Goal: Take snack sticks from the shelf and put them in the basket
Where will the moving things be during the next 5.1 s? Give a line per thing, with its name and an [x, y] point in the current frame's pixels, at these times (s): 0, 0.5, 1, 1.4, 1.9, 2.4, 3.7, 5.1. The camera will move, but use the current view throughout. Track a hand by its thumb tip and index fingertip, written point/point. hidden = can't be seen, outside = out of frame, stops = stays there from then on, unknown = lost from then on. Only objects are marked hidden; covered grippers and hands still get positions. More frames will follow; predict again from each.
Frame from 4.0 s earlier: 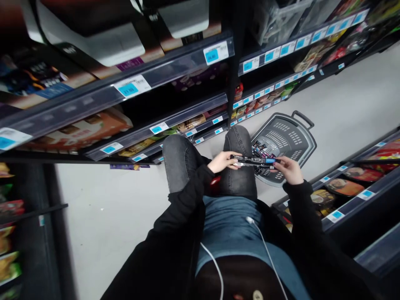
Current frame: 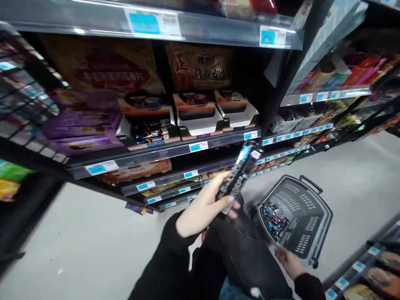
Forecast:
bunch of black and blue snack sticks: [239, 175] [282, 183] [270, 183] [266, 184] [265, 186] [267, 187] [269, 190] [271, 192]
left hand: [236, 198]/[236, 173] [274, 190]/[274, 181] [260, 184]/[257, 180] [260, 186]/[260, 177] [261, 188]/[263, 183] [262, 189]/[264, 184] [264, 191]/[266, 191] [262, 194]/[265, 184]
right hand: [273, 233]/[274, 236] [309, 177]/[303, 175] [297, 188]/[296, 183] [293, 191]/[293, 190] [285, 193]/[285, 192] [286, 193]/[280, 191] [290, 199]/[287, 198] [298, 196]/[302, 193]

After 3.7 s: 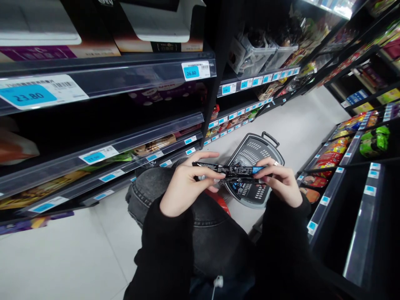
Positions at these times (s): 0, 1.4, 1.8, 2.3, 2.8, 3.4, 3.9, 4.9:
bunch of black and blue snack sticks: [230, 172] [234, 178] [243, 173] [248, 164] [245, 154] [247, 160] [249, 164] [234, 151]
left hand: [222, 178]/[226, 177] [218, 185]/[222, 165] [226, 189]/[228, 165] [241, 187]/[238, 187] [243, 175]/[237, 175] [245, 181]/[241, 182] [248, 184]/[243, 186] [229, 172]/[226, 163]
right hand: [260, 179]/[255, 178] [274, 178]/[285, 177] [277, 169]/[283, 159] [258, 164]/[264, 149] [247, 153]/[247, 150] [265, 134]/[259, 139] [276, 134]/[269, 141] [233, 159]/[241, 149]

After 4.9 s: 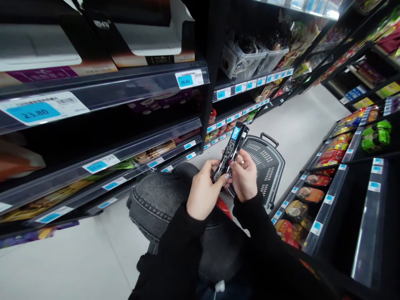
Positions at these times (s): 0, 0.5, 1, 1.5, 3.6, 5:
bunch of black and blue snack sticks: [229, 153] [236, 156] [240, 161] [240, 161] hidden hidden
left hand: [225, 174]/[222, 166] [231, 183]/[229, 180] [234, 186]/[231, 187] [236, 187]/[233, 188] [197, 176]/[198, 166] unknown
right hand: [228, 162]/[236, 152] [239, 155]/[239, 154] [247, 147]/[247, 147] [254, 138]/[251, 138] unknown

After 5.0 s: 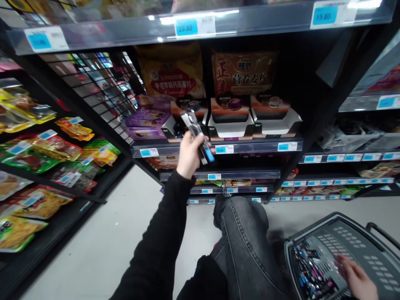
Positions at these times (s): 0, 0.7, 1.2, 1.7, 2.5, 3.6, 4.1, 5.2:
bunch of black and blue snack sticks: [198, 136] [275, 200] [286, 198] [296, 204] [304, 207] [302, 220] [305, 220] [316, 227]
left hand: [205, 134]/[200, 135] [281, 208]/[276, 196] [286, 204]/[284, 189] [294, 214]/[294, 195] [297, 215]/[304, 210] [302, 224]/[295, 230] [304, 229]/[305, 223] [303, 261]/[317, 236]
right hand: [336, 249]/[337, 256] [288, 183]/[284, 183] [300, 184]/[297, 179] [310, 195]/[313, 189] [327, 200]/[328, 199] [314, 199]/[311, 193] [314, 195]/[315, 197] [334, 199]/[336, 204]

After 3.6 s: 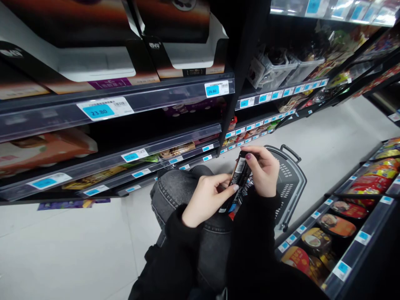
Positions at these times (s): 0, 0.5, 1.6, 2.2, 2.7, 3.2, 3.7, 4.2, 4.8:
bunch of black and blue snack sticks: [236, 182] [239, 181] [249, 183] [250, 164] [251, 176] [250, 180] [226, 166] [199, 163] [201, 162]
left hand: [237, 186]/[232, 193] [239, 188]/[240, 180] [239, 228]/[250, 191] [236, 185]/[239, 168] [236, 200]/[243, 184] [235, 209]/[239, 199] [235, 183]/[231, 172] [204, 167]/[202, 162] [201, 168]/[198, 155]
right hand: [246, 155]/[242, 150] [245, 151]/[246, 152] [263, 148]/[264, 151] [258, 146]/[257, 144] [275, 143]/[263, 152] [273, 146]/[262, 154] [245, 155]/[235, 147] [232, 162]/[232, 163] [229, 162]/[232, 158]

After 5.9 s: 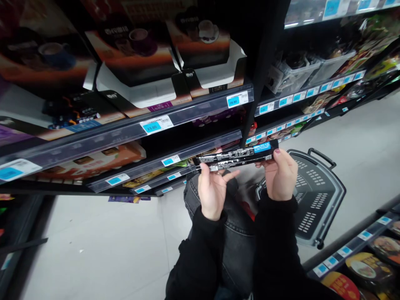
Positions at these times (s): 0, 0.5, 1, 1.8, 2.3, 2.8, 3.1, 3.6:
bunch of black and blue snack sticks: [236, 157] [247, 156] [284, 177] [260, 176] [251, 155] [249, 153] [250, 153] [257, 158]
left hand: [202, 161]/[218, 159] [221, 163]/[219, 162] [256, 197]/[252, 201] [254, 198]/[247, 200] [231, 164]/[231, 166] [230, 164]/[230, 165] [229, 164]/[228, 167] [237, 167]/[237, 165]
right hand: [274, 150]/[266, 157] [283, 149]/[277, 155] [335, 164]/[327, 157] [287, 151]/[287, 154] [276, 152]/[280, 149] [256, 156]/[285, 137] [273, 150]/[286, 141] [295, 153]/[294, 152]

